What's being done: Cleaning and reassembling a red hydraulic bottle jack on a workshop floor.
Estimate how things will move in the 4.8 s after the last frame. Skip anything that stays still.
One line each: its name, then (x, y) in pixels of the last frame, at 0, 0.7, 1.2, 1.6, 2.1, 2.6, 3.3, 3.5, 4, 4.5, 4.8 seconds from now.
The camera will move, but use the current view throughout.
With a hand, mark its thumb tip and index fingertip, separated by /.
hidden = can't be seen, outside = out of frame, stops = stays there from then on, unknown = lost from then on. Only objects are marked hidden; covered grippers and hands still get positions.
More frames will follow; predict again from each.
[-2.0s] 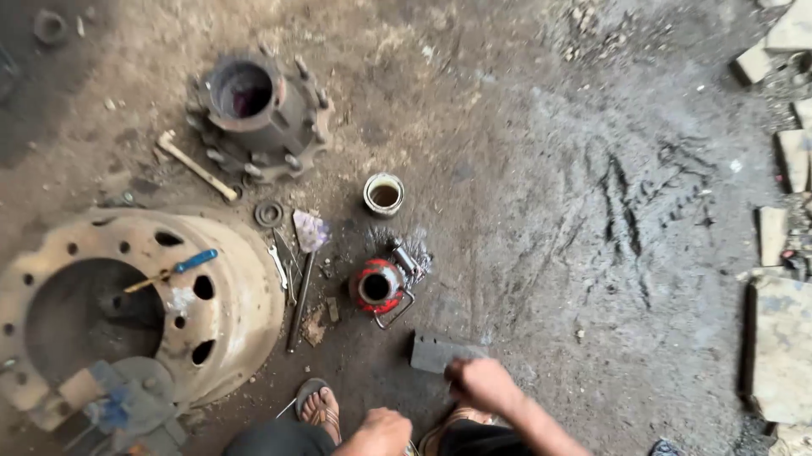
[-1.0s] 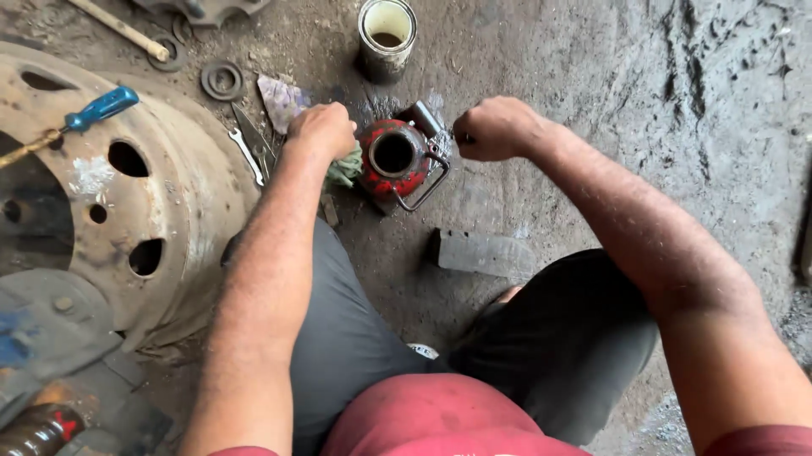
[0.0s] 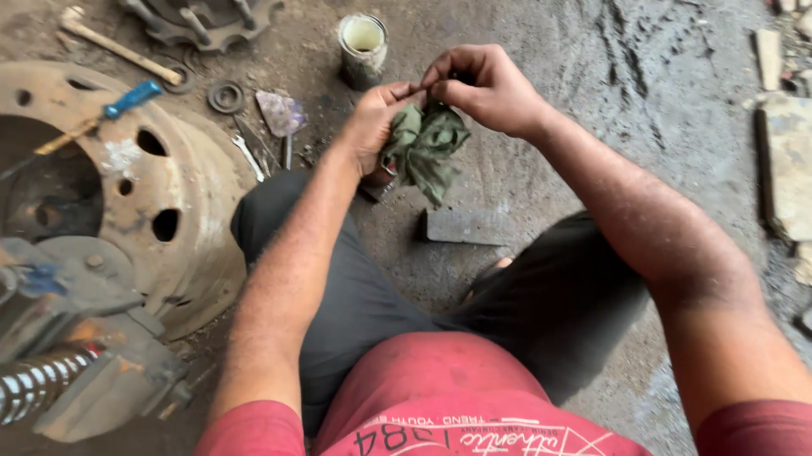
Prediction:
green cloth rag: (426, 148) (420, 261) (443, 248) (443, 249) (459, 238) (482, 226) (474, 227) (472, 214) (447, 154) (427, 147) (425, 126)
dark grey rectangular block: (468, 227) (465, 233) (481, 219) (488, 206) (479, 207) (504, 199) (518, 181) stops
small round metal washer: hidden hidden hidden hidden hidden hidden hidden (509, 73) (441, 103) (416, 90) (420, 66)
left hand: (419, 95)/(429, 97) (422, 243)/(417, 237) (440, 227)/(442, 206) (440, 219)/(446, 219) (450, 215)/(437, 199) (491, 202)/(486, 165) (484, 204)/(484, 200) (484, 181)/(489, 178) (431, 102)/(439, 110) (414, 96)/(420, 98) (410, 72)/(418, 72)
right hand: (434, 89)/(423, 89) (478, 115)/(474, 112) (493, 108)/(488, 100) (496, 102)/(489, 94) (511, 99)/(502, 88) (519, 90)/(508, 82) (525, 83)/(510, 74) (518, 72)/(500, 65) (455, 102)/(443, 96) (425, 102)/(429, 82) (429, 74)/(427, 51)

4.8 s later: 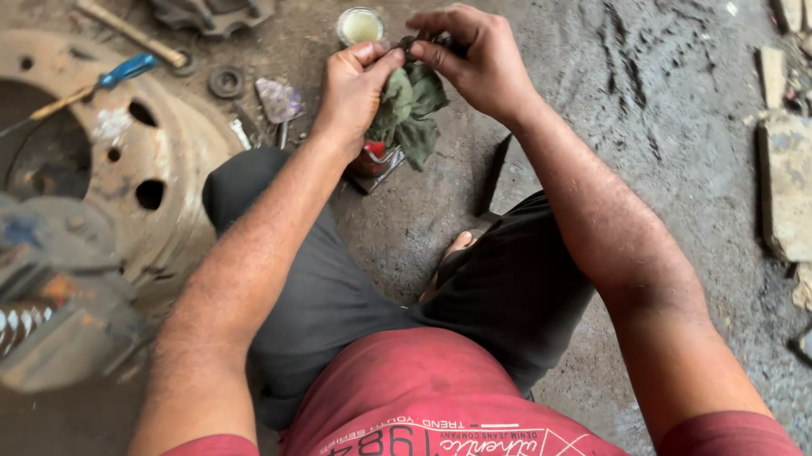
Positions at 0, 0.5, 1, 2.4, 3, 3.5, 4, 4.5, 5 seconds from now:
green cloth rag: (410, 110) (422, 113) (427, 125) (450, 82) (463, 103) (486, 108) (485, 101) (478, 89) (477, 86)
small round metal washer: (407, 47) (432, 60) (481, 46) hidden (514, 74) (495, 86) (493, 84) (491, 78) (492, 76)
left hand: (398, 53)/(406, 54) (427, 70)/(433, 75) (426, 81)/(435, 89) (392, 67)/(397, 66) (391, 38)/(401, 37) (425, 84)/(432, 88) (406, 143)/(407, 146) (404, 149)/(410, 148) (402, 143)/(403, 141)
right hand: (414, 55)/(413, 30) (439, 62)/(440, 52) (485, 49)/(485, 46) (494, 66)/(491, 68) (498, 80)/(499, 80) (502, 88)/(505, 81) (500, 85)/(503, 76) (497, 76)/(500, 72) (498, 75)/(500, 70)

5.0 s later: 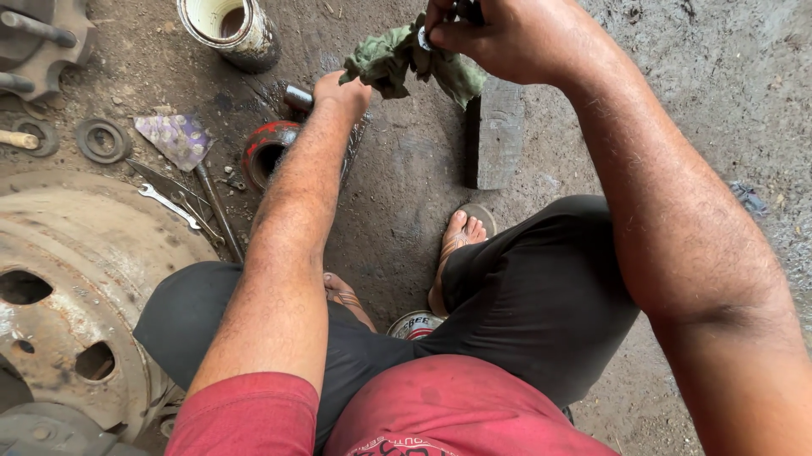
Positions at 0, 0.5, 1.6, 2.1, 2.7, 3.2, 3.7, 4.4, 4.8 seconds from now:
green cloth rag: (410, 62) (408, 60) (353, 122) (366, 91) outside (349, 52) (356, 43) (355, 52) (341, 39)
small round metal washer: (425, 38) (408, 41) (378, 42) (318, 27) (303, 6) hidden hidden (325, 10) (321, 9)
left hand: (349, 104)/(351, 98) (379, 61)/(387, 33) (346, 56)/(359, 78) (302, 25)/(317, 22) (291, 1)/(300, 10) (348, 42)/(359, 40) (318, 27)/(332, 10) (313, 21)/(334, 16) (306, 25)/(316, 10)
right hand: (434, 35)/(435, 23) (419, 46)/(419, 30) (385, 45)/(373, 32) (367, 71)/(365, 26) outside (341, 40)/(347, 10) (346, 22)/(351, 24) (353, 7)/(332, 12) (338, 24)/(329, 20)

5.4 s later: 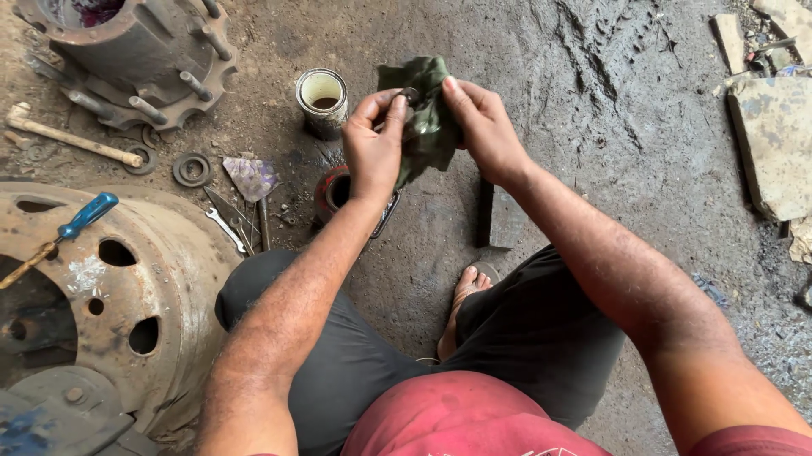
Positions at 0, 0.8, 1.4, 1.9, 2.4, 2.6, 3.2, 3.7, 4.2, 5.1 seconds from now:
green cloth rag: (424, 117) (441, 131) (430, 130) (418, 129) (450, 120) (418, 90) (406, 117) (421, 106) (413, 133) (415, 125)
small round metal washer: (409, 96) (404, 100) (419, 116) (408, 122) (398, 128) hidden hidden hidden hidden hidden
left hand: (400, 99)/(405, 94) (400, 100)/(405, 100) (412, 105)/(419, 112) (399, 107)/(406, 102) (354, 85)/(412, 82) (358, 90)/(413, 80) (358, 96)/(393, 88) (351, 90)/(410, 76) (349, 97)/(401, 94) (396, 116)/(396, 74)
right hand: (443, 90)/(426, 96) (452, 96)/(448, 90) (433, 104)/(430, 92) (425, 123)/(421, 106) (460, 91)/(460, 78) (410, 143)/(406, 113) (405, 164)/(401, 147) (404, 145)/(397, 117) (416, 163)/(402, 151) (413, 168)/(403, 142)

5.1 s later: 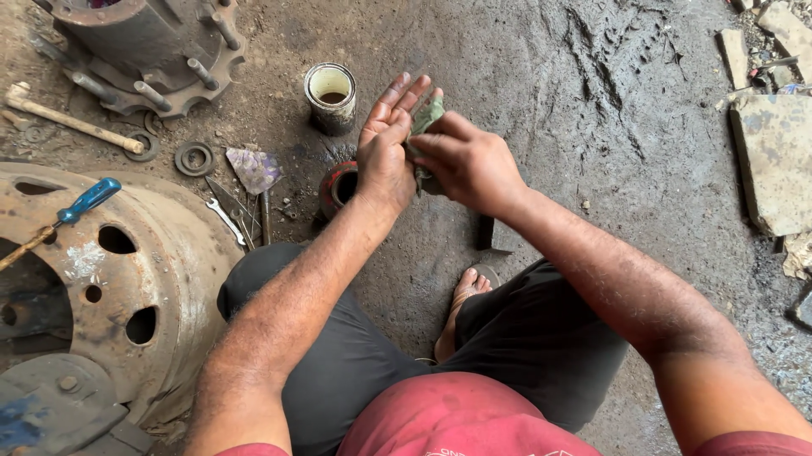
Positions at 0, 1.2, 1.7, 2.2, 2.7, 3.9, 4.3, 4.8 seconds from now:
green cloth rag: (428, 124) (447, 164) (452, 147) (426, 116) (481, 114) (458, 152) (451, 160) (465, 155)
small round metal washer: hidden (428, 119) (415, 108) (417, 111) (419, 115) (412, 105) (423, 107) (440, 105)
left hand: (407, 114)/(409, 72) (392, 92)/(429, 73) (410, 105)/(432, 88) (405, 111)/(422, 102) (407, 109)/(428, 92) (393, 101)/(422, 82) (409, 106)/(435, 90) (421, 110)/(431, 104)
right hand: (422, 167)/(414, 140) (437, 125)/(429, 119) (454, 109)/(442, 115) (417, 118)/(429, 110) (483, 87)/(489, 86) (447, 116)/(448, 103) (433, 116)/(435, 112) (455, 103)/(455, 106)

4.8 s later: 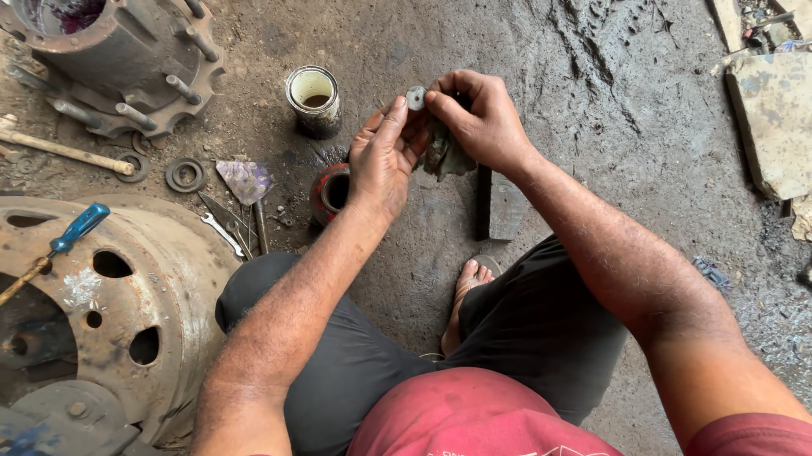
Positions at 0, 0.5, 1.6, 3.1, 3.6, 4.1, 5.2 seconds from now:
left hand: (397, 104)/(407, 98) (409, 112)/(411, 108) (400, 107)/(408, 109) (405, 112)/(408, 103) (400, 110)/(409, 103) (401, 114)/(403, 108) (409, 118)/(411, 112)
right hand: (431, 94)/(432, 97) (442, 84)/(435, 91) (432, 98)/(424, 98) (435, 99)/(427, 97) (433, 100)/(426, 101) (425, 106)/(419, 82) (429, 99)/(416, 94)

